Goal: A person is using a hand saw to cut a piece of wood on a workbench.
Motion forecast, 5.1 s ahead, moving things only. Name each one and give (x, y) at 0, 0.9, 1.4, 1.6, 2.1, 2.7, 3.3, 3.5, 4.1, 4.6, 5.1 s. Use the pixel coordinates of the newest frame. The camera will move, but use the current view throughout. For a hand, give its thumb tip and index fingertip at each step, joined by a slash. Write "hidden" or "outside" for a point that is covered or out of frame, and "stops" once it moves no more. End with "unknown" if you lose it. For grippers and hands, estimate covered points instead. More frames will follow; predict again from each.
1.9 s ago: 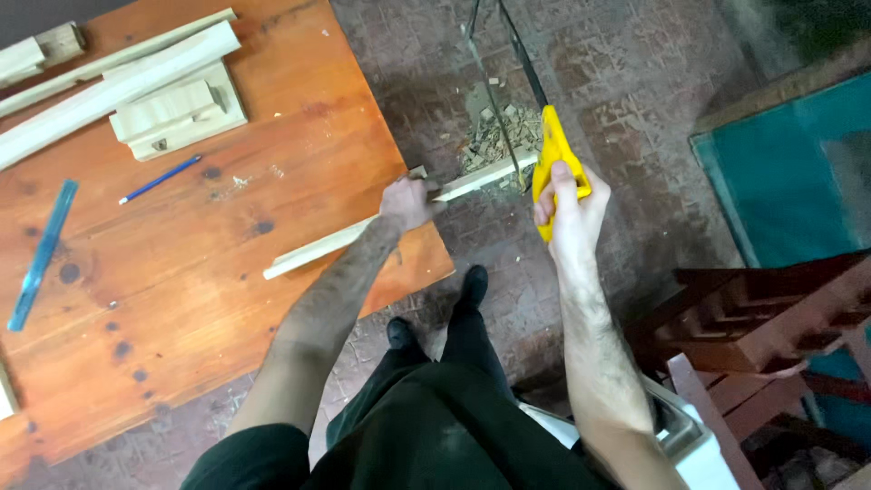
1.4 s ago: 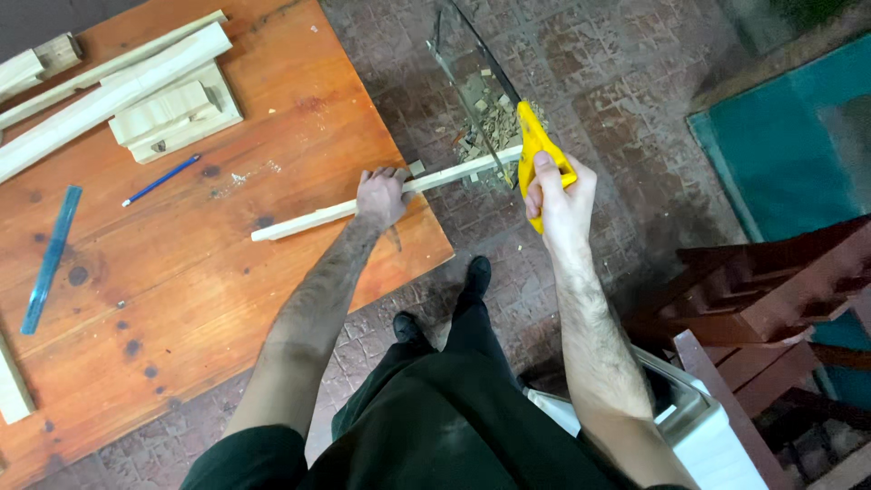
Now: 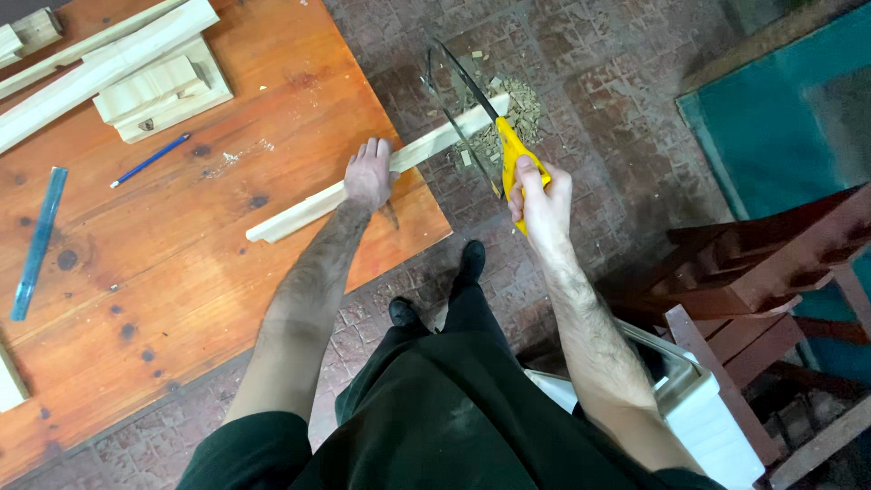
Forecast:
yellow-handled hacksaw: (497, 122) (456, 144) (448, 140) (450, 148) (449, 162) (432, 119) (417, 123) (405, 128) (412, 130) (421, 131) (429, 132)
pale wooden slat with notched end: (381, 169) (386, 183) (394, 186) (399, 192) (394, 194) stops
left hand: (397, 177)/(387, 151) (411, 180)/(400, 161) (423, 178)/(409, 168) (431, 191)/(410, 166) (428, 200)/(407, 170) (430, 206)/(411, 176) stops
right hand: (522, 158)/(519, 187) (485, 174)/(481, 203) (476, 169)/(472, 198) (479, 177)/(477, 207) (475, 195)/(474, 230) (447, 124)/(447, 130) (421, 126)/(427, 133) (404, 133)/(410, 134) (413, 140)/(419, 137) (427, 147)/(430, 142) (444, 144)/(445, 141)

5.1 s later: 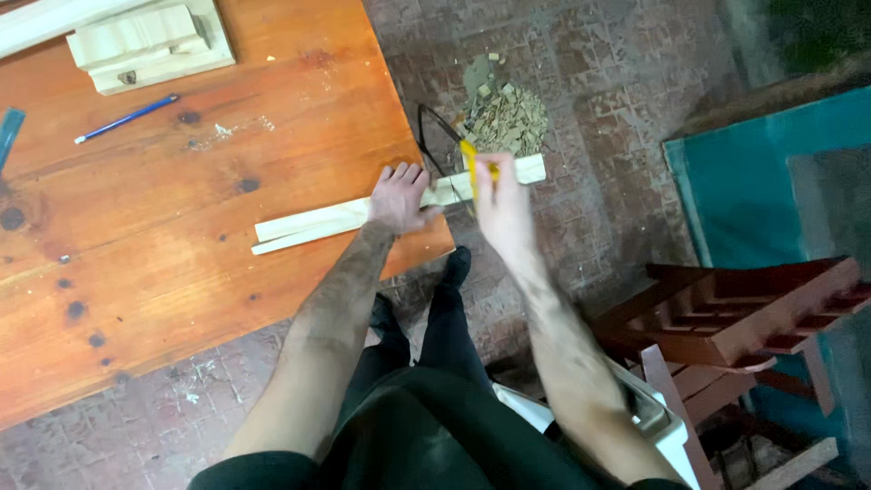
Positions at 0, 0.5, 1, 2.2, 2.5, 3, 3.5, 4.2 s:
yellow-handled hacksaw: (464, 147) (460, 149) (472, 168) (469, 128) (446, 130) (435, 119) (433, 117) (459, 130)
left hand: (440, 211)/(423, 184) (440, 208)/(420, 183) (436, 203)/(428, 176) (443, 201)/(432, 182) (441, 202)/(428, 182) (442, 192)/(438, 169) (440, 196)/(434, 175) (446, 200)/(436, 181)
right hand: (479, 164)/(478, 159) (474, 172)/(467, 164) (506, 206)/(493, 192) (483, 131)/(473, 138) (452, 130)/(451, 134) (444, 124)/(437, 126) (438, 126)/(433, 124) (470, 137)/(467, 139)

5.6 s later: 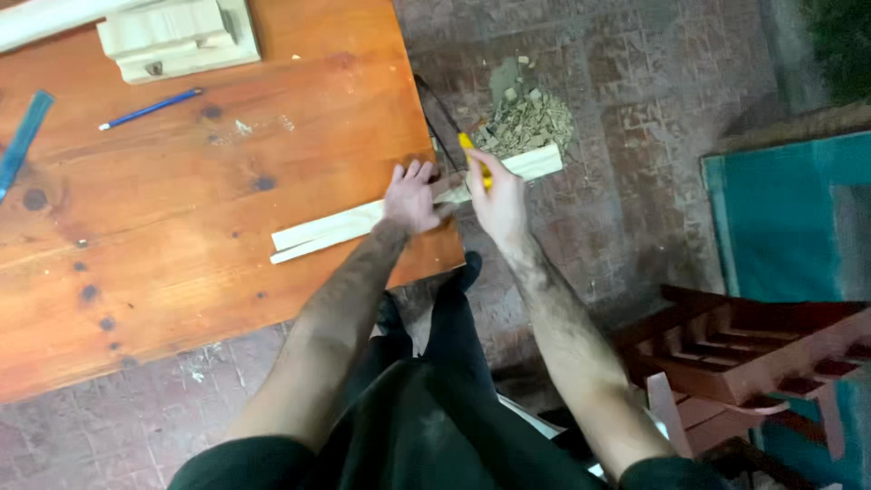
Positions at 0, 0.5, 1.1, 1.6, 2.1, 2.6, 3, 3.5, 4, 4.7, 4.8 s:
yellow-handled hacksaw: (463, 140) (481, 161) (497, 186) (510, 214) (550, 203) (542, 186) (541, 186) (527, 193) (528, 200) (508, 173) (506, 171)
pale wooden slat with notched end: (416, 204) (420, 205) (422, 203) (428, 209) (426, 200) (420, 192) stops
left hand: (455, 209)/(433, 196) (455, 210)/(441, 197) (460, 203)/(459, 178) (462, 216)/(446, 193) (457, 198)/(447, 190) (458, 183)/(437, 184) (458, 190)/(436, 183) (451, 183)/(433, 174) (453, 185)/(438, 177) (444, 188)/(441, 178) (446, 188)/(440, 175)
right hand: (473, 163)/(467, 151) (494, 196)/(487, 180) (515, 231)/(502, 214) (531, 264)/(524, 245) (582, 252)/(574, 246) (563, 234)/(553, 246) (545, 240)/(533, 272) (529, 242)/(522, 276) (535, 250)/(527, 284) (519, 227)/(520, 256) (516, 227)/(517, 254)

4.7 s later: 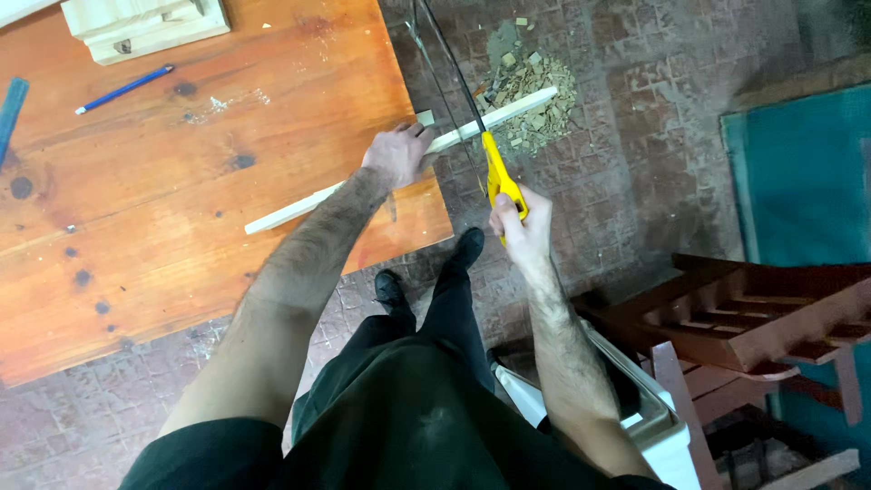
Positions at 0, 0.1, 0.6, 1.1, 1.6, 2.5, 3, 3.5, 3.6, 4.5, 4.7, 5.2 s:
yellow-handled hacksaw: (485, 135) (482, 132) (483, 153) (487, 179) (477, 163) (455, 121) (451, 107) (451, 124) (455, 124) (456, 97) (464, 118) (456, 143)
pale wooden slat with notched end: (403, 161) (401, 161) (406, 177) (408, 177) (402, 139) (390, 111) (391, 109) (392, 105) stops
left hand: (429, 158)/(424, 147) (431, 158)/(424, 145) (447, 183)/(431, 150) (445, 184)/(432, 151) (439, 148)/(419, 111) (423, 123)/(405, 94) (422, 124)/(404, 93) (422, 118)/(404, 91) (422, 120)/(405, 91) (428, 116)/(410, 86) (429, 110)/(408, 85) (430, 107)/(412, 84)
right hand: (499, 192)/(501, 223) (495, 192)/(498, 221) (500, 207)/(502, 237) (509, 237)/(493, 258) (497, 221)/(483, 241) (470, 202)/(461, 213) (463, 191)/(449, 193) (469, 204)/(469, 207) (463, 206)/(454, 210) (465, 177)/(456, 181) (474, 203)/(465, 211) (469, 220)/(462, 230)

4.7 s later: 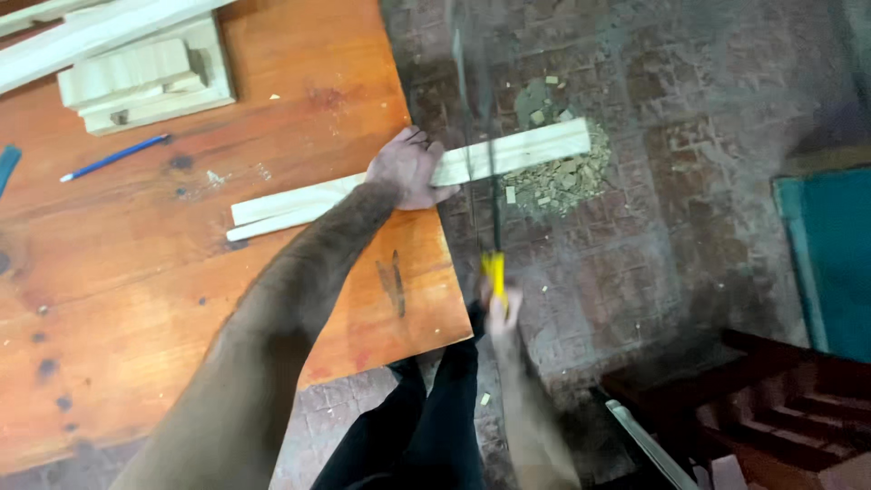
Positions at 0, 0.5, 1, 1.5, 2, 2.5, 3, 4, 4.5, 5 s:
yellow-handled hacksaw: (493, 197) (482, 227) (498, 226) (498, 188) (495, 169) (492, 164) (495, 189) (499, 161) (503, 220) (496, 226)
pale wooden slat with notched end: (410, 178) (408, 177) (412, 178) (408, 174) (407, 178) (406, 176) (411, 172) (414, 175) (416, 233) (424, 264)
left hand: (452, 190)/(430, 162) (454, 186)/(435, 160) (450, 187)/(439, 162) (448, 185)/(435, 159) (449, 189)/(434, 164) (450, 183)/(434, 161) (453, 179)/(437, 152) (454, 179)/(440, 159) (469, 248)/(448, 211) (481, 275)/(457, 240)
right hand: (499, 296)/(489, 303) (493, 320)/(484, 330) (505, 321)/(495, 326) (506, 294)/(495, 303) (495, 270)/(486, 283) (505, 270)/(496, 283) (516, 289)/(511, 300) (506, 247)/(507, 265) (526, 288)/(516, 318) (517, 269)/(512, 295)

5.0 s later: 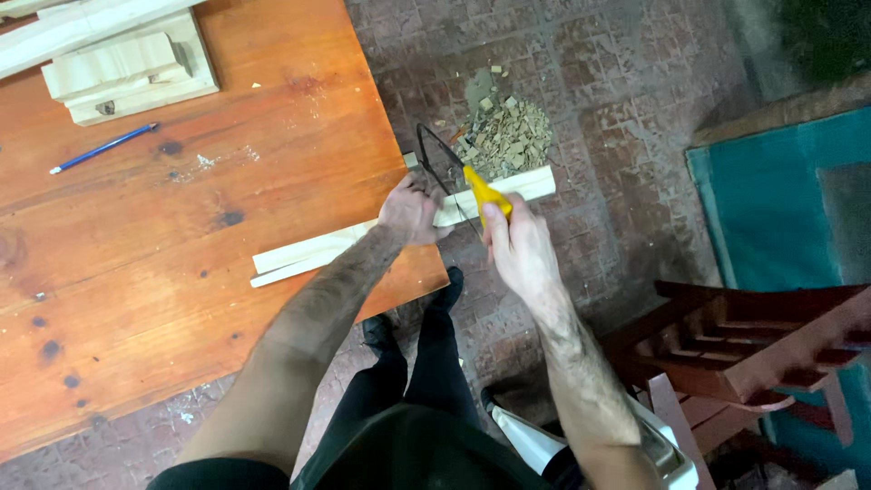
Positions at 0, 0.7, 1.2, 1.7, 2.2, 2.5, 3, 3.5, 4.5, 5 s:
yellow-handled hacksaw: (468, 173) (458, 168) (477, 189) (456, 170) (452, 168) (470, 186) (452, 165) (451, 160) (465, 181) (466, 180)
right hand: (486, 202)/(483, 226) (475, 182)/(472, 181) (494, 216)/(492, 205) (467, 194)/(466, 184) (452, 181)/(455, 174) (491, 218)/(490, 206) (456, 191)/(460, 180) (445, 169)/(448, 165) (467, 201)/(473, 193) (475, 200)/(478, 191)

